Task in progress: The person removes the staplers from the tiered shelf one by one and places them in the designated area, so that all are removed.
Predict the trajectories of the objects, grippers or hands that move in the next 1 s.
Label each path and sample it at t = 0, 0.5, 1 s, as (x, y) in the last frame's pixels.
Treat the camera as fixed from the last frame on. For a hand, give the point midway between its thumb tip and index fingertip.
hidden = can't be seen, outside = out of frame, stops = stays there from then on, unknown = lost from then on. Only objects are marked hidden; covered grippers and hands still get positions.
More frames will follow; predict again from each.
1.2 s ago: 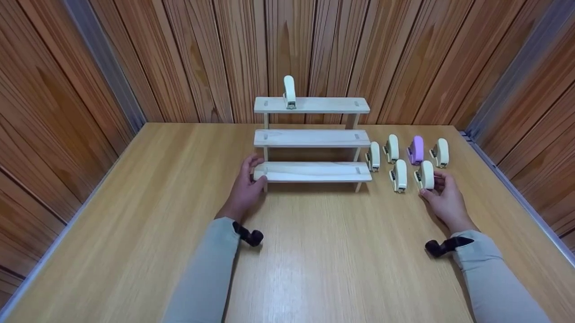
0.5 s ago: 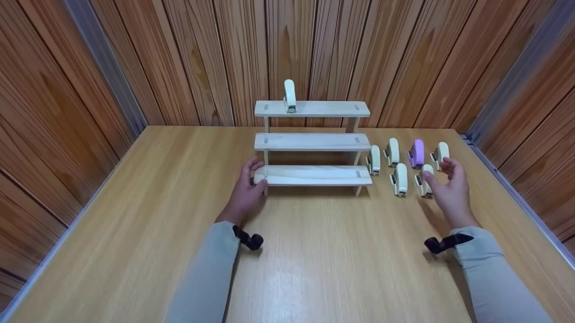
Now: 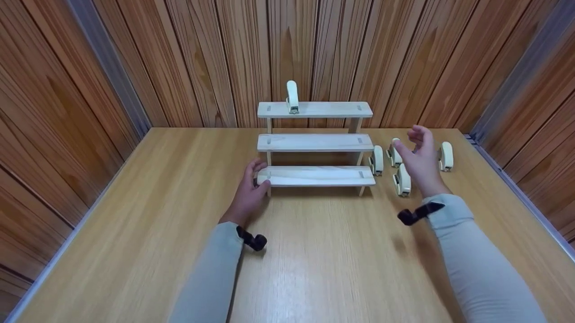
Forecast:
right hand: (409, 134) (369, 113) (334, 104)

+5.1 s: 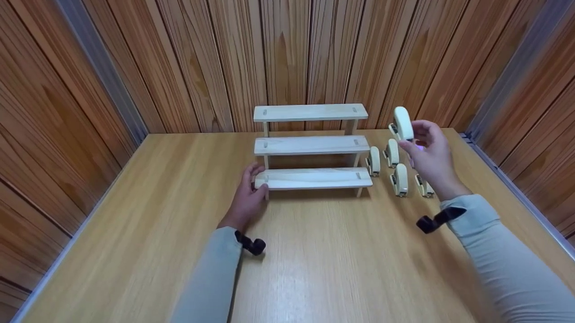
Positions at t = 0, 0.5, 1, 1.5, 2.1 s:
cream mini stapler: (402, 125) (436, 141) (455, 155) (460, 170) (455, 178)
right hand: (409, 132) (444, 147) (461, 162) (465, 176) (460, 183)

